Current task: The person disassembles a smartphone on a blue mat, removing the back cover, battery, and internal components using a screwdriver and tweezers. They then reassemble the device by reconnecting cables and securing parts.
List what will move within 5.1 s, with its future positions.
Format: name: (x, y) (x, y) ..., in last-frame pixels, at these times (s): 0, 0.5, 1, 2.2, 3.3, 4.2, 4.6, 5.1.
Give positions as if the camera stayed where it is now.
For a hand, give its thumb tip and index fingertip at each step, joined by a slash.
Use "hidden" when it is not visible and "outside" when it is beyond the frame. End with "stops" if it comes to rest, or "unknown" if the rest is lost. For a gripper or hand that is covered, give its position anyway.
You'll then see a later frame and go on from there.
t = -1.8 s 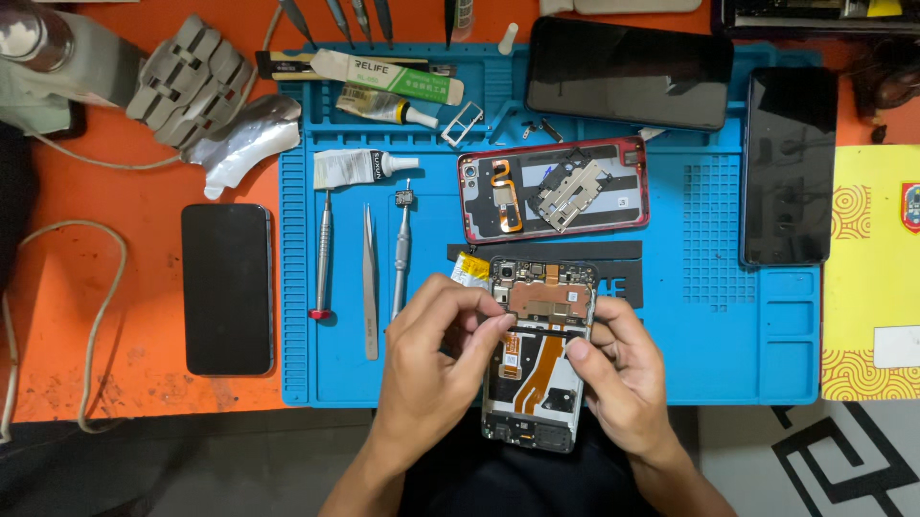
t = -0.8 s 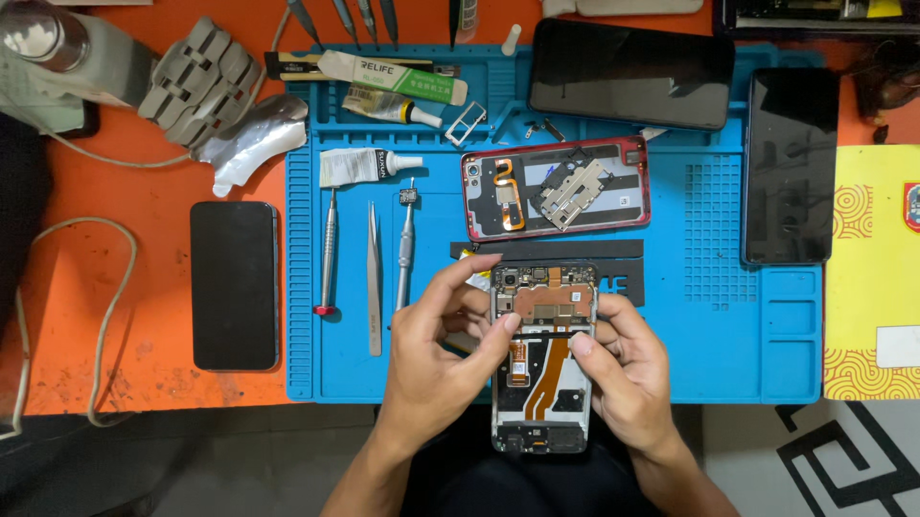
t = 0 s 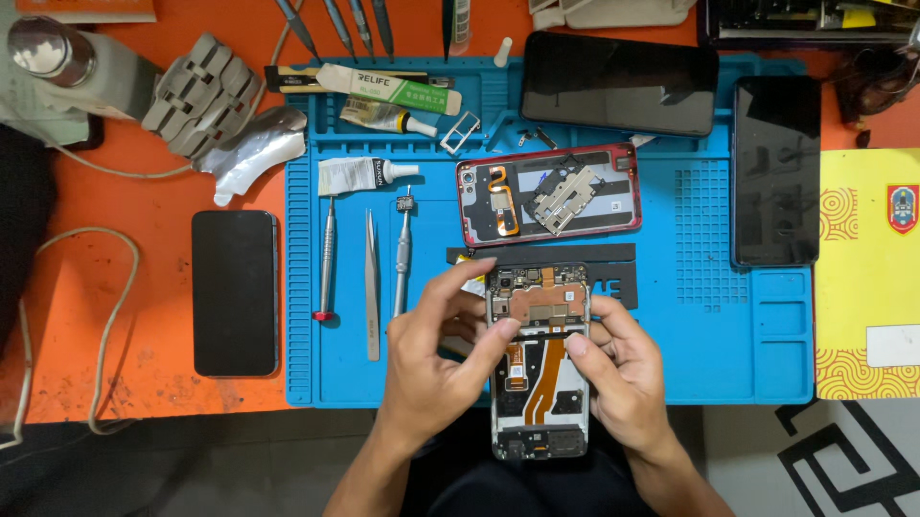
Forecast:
opened smartphone chassis: (539, 360) (537, 359) (537, 357) (535, 359) (520, 336) stops
small square camera module: (505, 281) (505, 281) (512, 265) (510, 266) (534, 288) (578, 255) (555, 246) (558, 252)
left hand: (514, 333)/(490, 277) (494, 307)/(487, 293) (515, 287)/(506, 285) (510, 281)/(501, 315) (521, 304)/(527, 306) (549, 253)/(545, 245) (537, 249)/(530, 257) (540, 251)/(537, 271)
right hand: (575, 348)/(562, 315) (569, 353)/(564, 317) (551, 370)/(563, 330) (554, 371)/(570, 330) (558, 333)/(550, 288) (591, 268)/(591, 243) (565, 284)/(570, 235) (562, 273)/(565, 245)

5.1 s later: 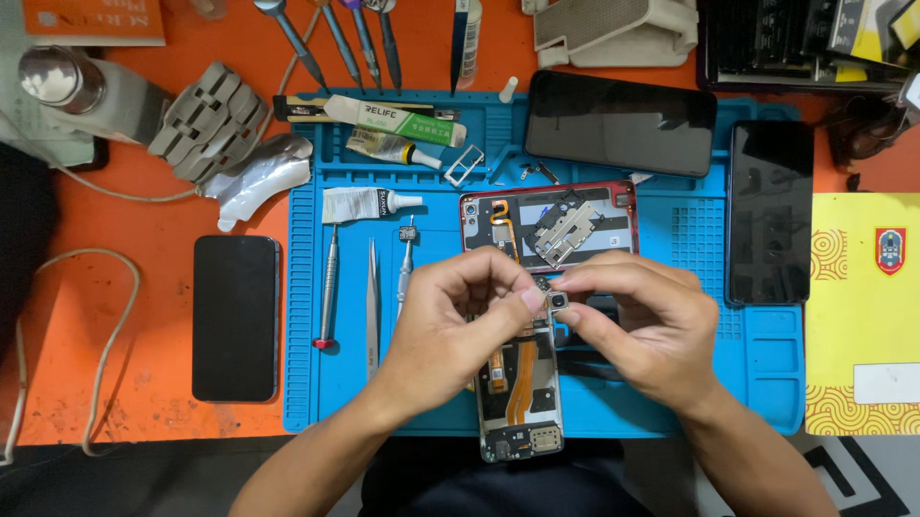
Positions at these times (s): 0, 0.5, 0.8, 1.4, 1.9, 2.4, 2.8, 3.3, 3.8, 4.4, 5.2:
opened smartphone chassis: (517, 372) (517, 372) (517, 372) (517, 372) (517, 372) (517, 372) (517, 372) (518, 372) (525, 370) (586, 363) (559, 356)
small square camera module: (558, 300) (558, 300) (557, 301) (582, 256) (561, 293) (554, 298) (530, 293) (529, 292) (520, 284) (516, 267) (529, 272)
left hand: (540, 300)/(537, 319) (543, 304)/(536, 320) (541, 303)/(538, 322) (538, 295)/(532, 317) (543, 298)/(547, 296) (544, 312)/(543, 302) (516, 310)/(552, 281) (513, 304)/(543, 289) (510, 298)/(534, 284) (510, 283)/(528, 259) (517, 288)/(528, 275)
right hand: (561, 318)/(564, 291) (563, 318)/(563, 292) (564, 319)/(563, 293) (590, 266)/(577, 270) (566, 313)/(569, 284) (563, 312)/(556, 289) (537, 316)/(520, 282) (526, 350)/(523, 282) (525, 367)/(535, 301) (592, 263)/(578, 240) (580, 279)/(566, 254)

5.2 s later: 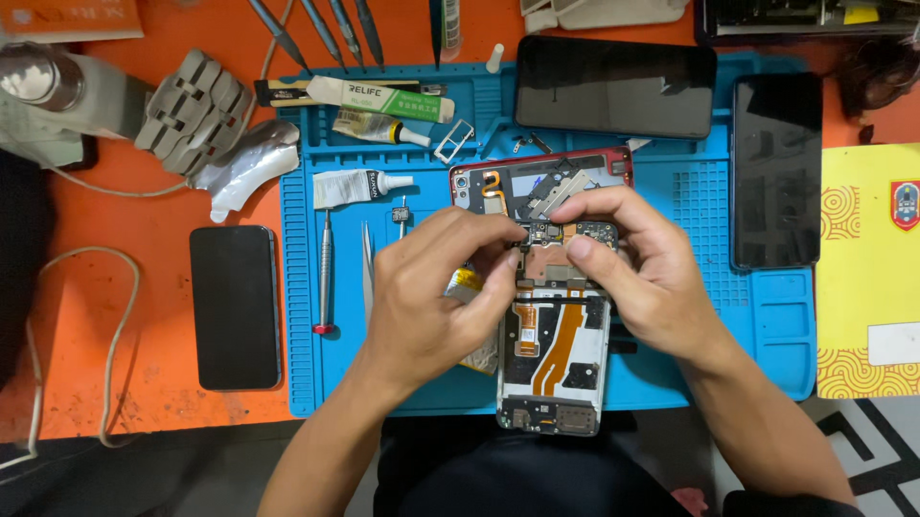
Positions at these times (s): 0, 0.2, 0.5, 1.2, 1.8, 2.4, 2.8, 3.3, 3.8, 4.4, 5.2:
opened smartphone chassis: (558, 327) (553, 331) (559, 333) (561, 330) (564, 325) (562, 325) (561, 330) (567, 322) (575, 314) (580, 305) (577, 308)
small square camera module: (520, 243) (518, 249) (519, 243) (520, 240) (529, 250) (526, 258) (525, 260) (533, 247) stops
left hand: (509, 260)/(519, 245) (512, 264)/(520, 256) (518, 260)/(517, 247) (529, 260)/(515, 228) (535, 272)/(523, 236) (525, 281)/(528, 245) (520, 287)/(522, 258) (527, 261)/(535, 244) (535, 268)/(534, 244) (537, 263)/(537, 251) (534, 265)/(533, 253)
right hand: (576, 248)/(562, 224) (572, 255)/(559, 230) (578, 256)/(563, 228) (573, 249)/(560, 230) (547, 266)/(567, 235) (544, 268)/(560, 241) (543, 272)/(559, 243) (548, 263)/(566, 232) stops

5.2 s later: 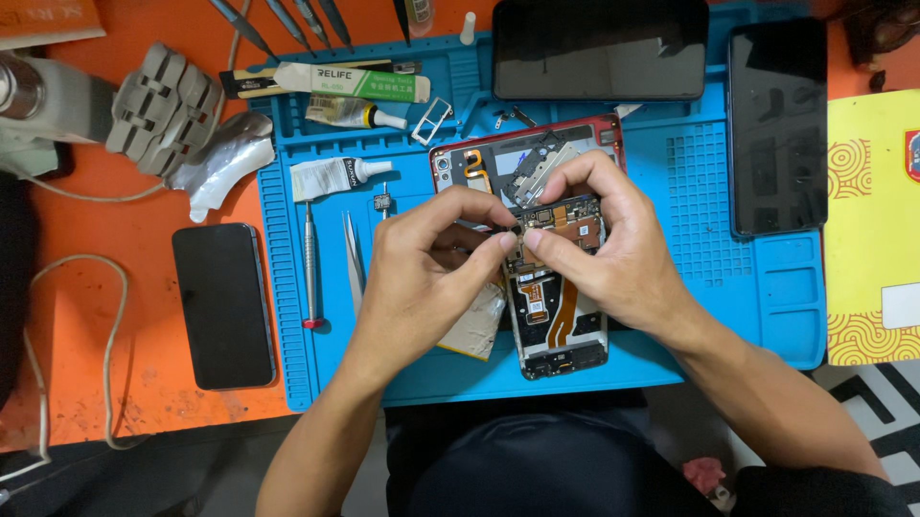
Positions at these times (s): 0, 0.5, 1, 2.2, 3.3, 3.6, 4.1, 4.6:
small square camera module: (516, 227) (514, 224) (510, 237) (513, 228) (503, 238) (506, 233) (492, 230) (494, 227)
left hand: (515, 247)/(512, 234) (513, 246)/(502, 222) (514, 261)/(487, 230) (510, 246)/(515, 236) (514, 262)/(518, 237) (509, 240)/(522, 234) (492, 231)/(507, 221) (492, 239)/(508, 213)
right hand: (532, 240)/(552, 209) (531, 240)/(552, 209) (531, 254)/(542, 220) (529, 249)/(541, 220) (531, 252)/(539, 225) (528, 226)/(541, 223) (544, 234)/(531, 199) (546, 228)/(541, 196)

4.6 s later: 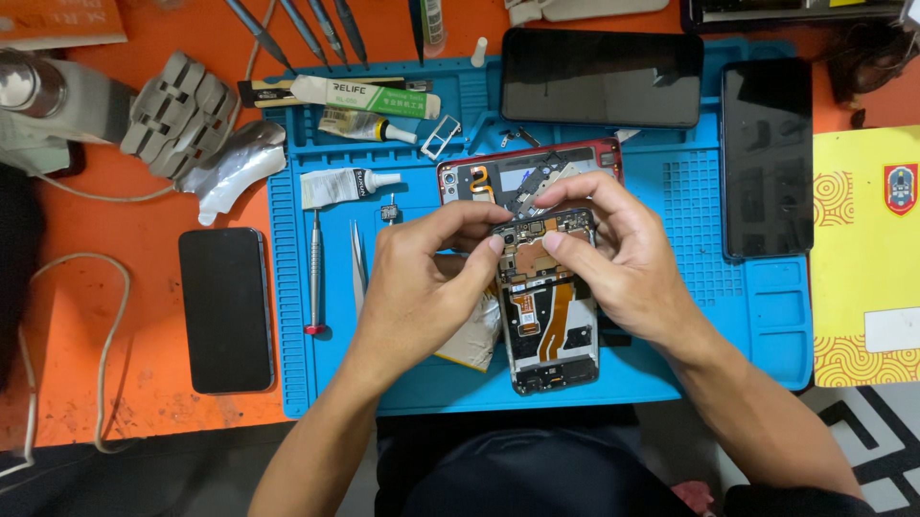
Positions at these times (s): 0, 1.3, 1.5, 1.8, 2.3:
opened smartphone chassis: (549, 302) (531, 303) (526, 301) (524, 301) (539, 305)
small square camera module: (507, 238) (498, 220) stops
left hand: (498, 251)/(514, 227) (521, 275)/(519, 217) (514, 271)/(513, 206) (518, 268)/(519, 205) (532, 290)/(534, 210)
right hand: (549, 243)/(545, 213) (549, 237)/(554, 205) (562, 225)/(556, 210) (554, 232)/(557, 225) (549, 231)/(558, 220)

